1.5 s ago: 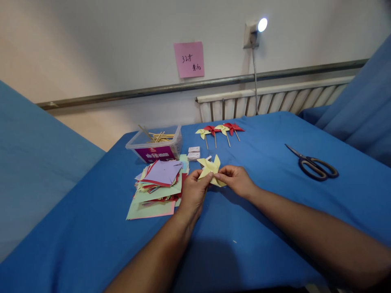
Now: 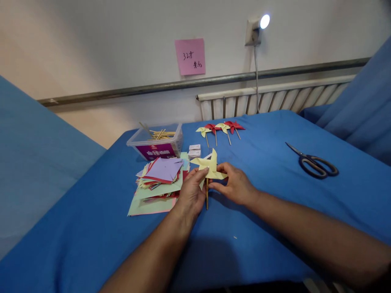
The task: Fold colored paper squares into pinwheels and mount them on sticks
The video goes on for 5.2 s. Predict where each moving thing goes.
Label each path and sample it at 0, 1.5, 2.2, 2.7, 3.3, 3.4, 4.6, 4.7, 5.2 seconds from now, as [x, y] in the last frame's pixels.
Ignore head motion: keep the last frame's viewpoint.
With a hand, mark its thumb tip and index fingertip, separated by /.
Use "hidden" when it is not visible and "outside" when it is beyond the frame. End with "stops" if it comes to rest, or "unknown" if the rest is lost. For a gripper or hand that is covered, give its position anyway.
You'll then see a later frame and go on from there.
left hand: [210, 169]/[205, 168] [213, 171]/[207, 173] [212, 170]/[206, 172] [212, 170]/[206, 173] [213, 171]/[207, 174] [212, 171]/[206, 174] [213, 172]/[209, 172] [213, 172]/[209, 172] [216, 173]/[216, 168]
right hand: [210, 184]/[215, 173] [214, 177]/[220, 176] [216, 178]/[220, 167] [217, 176]/[220, 174] [216, 178]/[219, 174] [216, 179]/[219, 174] [215, 177]/[215, 176] [215, 177]/[215, 176] [218, 171]/[221, 170]

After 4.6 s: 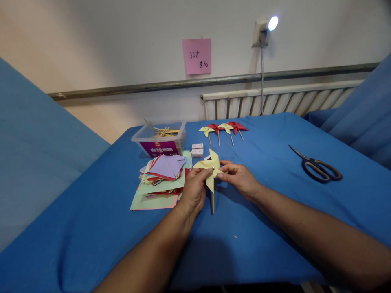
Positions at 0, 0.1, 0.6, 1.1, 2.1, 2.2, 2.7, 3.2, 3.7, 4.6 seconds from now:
yellow paper pinwheel on a stick: [213, 169] [214, 169] [216, 171] [215, 170] [217, 169] [218, 169] [219, 171] [223, 166] [224, 165] [222, 169]
left hand: [215, 170]/[211, 171] [216, 170]/[212, 170] [219, 172]/[219, 167] [218, 171]/[218, 167] [222, 170]/[217, 165] [223, 171]/[217, 166] [222, 174]/[214, 174] [217, 169]/[219, 168] [225, 177]/[219, 172] [218, 168]/[220, 171]
right hand: [217, 175]/[218, 175] [217, 175]/[217, 175] [220, 170]/[223, 169] [219, 176]/[219, 167] [223, 166]/[225, 160] [225, 164]/[228, 157] [221, 174]/[218, 166] [225, 166]/[221, 163] [226, 165]/[223, 163] [223, 169]/[219, 166]

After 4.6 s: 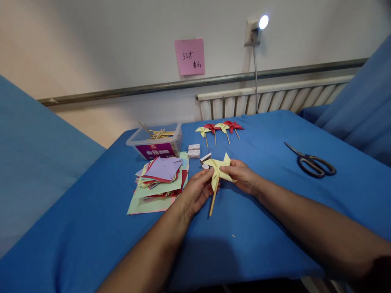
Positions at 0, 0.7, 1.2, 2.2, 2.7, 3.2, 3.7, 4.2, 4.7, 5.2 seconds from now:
yellow paper pinwheel on a stick: [219, 169] [219, 169] [219, 172] [226, 159] stops
left hand: [215, 169]/[217, 171] [213, 167]/[218, 171] [207, 162]/[215, 170] [225, 181]/[221, 183] [226, 181]/[218, 182] [228, 183]/[221, 183] [229, 184]/[222, 185] [229, 184]/[223, 184] [229, 183]/[221, 183] [227, 184]/[220, 183]
right hand: [219, 169]/[215, 167] [220, 168]/[216, 166] [218, 173]/[213, 167] [225, 158]/[223, 156] [224, 159]/[221, 156] stops

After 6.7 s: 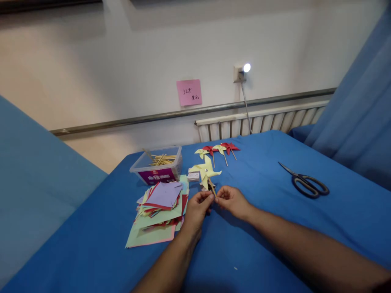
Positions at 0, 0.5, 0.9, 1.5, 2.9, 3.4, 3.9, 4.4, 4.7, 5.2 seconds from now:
yellow paper pinwheel on a stick: [206, 171] [243, 143] [239, 144] [238, 144] [238, 144] [238, 145] stops
purple paper square with slits: [164, 195] [164, 195] [164, 195] [164, 195] [164, 195] [164, 195] [164, 195] [164, 195] [164, 195] [173, 191]
left hand: [215, 195]/[213, 197] [219, 202]/[217, 203] [220, 205]/[220, 207] [221, 204]/[220, 207] [221, 205]/[220, 208] [221, 205]/[220, 208] [222, 209]/[224, 210] [217, 206]/[220, 207] [183, 193]/[176, 187] [178, 192]/[173, 189]
right hand: [213, 199]/[219, 200] [247, 157]/[247, 160] [245, 155]/[246, 155] [245, 155]/[245, 156] [247, 156]/[247, 156] [244, 155]/[247, 156] [240, 166]/[242, 163] [217, 200]/[217, 204] [216, 206]/[216, 207] [220, 200]/[212, 192]

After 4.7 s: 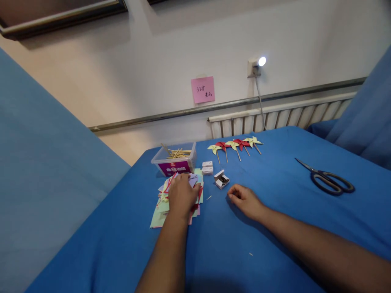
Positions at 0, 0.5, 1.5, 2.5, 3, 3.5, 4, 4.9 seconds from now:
small open box of pins: [221, 180] [223, 178] [218, 172] stops
purple paper square with slits: [191, 181] [190, 178] [189, 180] [183, 167] [234, 183] [233, 176] [226, 178] [227, 177]
left hand: [198, 182]/[191, 177] [193, 181]/[189, 178] [193, 185]/[190, 183] [179, 171]/[179, 168] [224, 191]/[229, 194] [221, 177]/[228, 176] [225, 181]/[224, 179] [224, 180]/[216, 186]
right hand: [230, 195]/[229, 197] [233, 191]/[225, 183] [229, 204]/[222, 199] [227, 203]/[222, 202] [239, 173]/[232, 177] [237, 176]/[237, 175] [233, 181]/[235, 183] [236, 177]/[236, 180]

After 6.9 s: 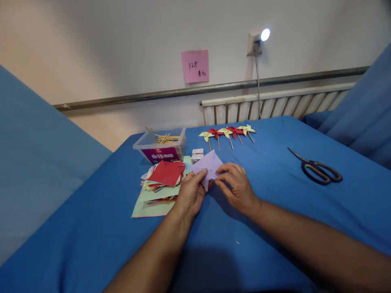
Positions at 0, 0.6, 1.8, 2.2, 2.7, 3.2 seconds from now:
left hand: [210, 170]/[206, 166] [215, 173]/[212, 168] [219, 176]/[216, 169] stops

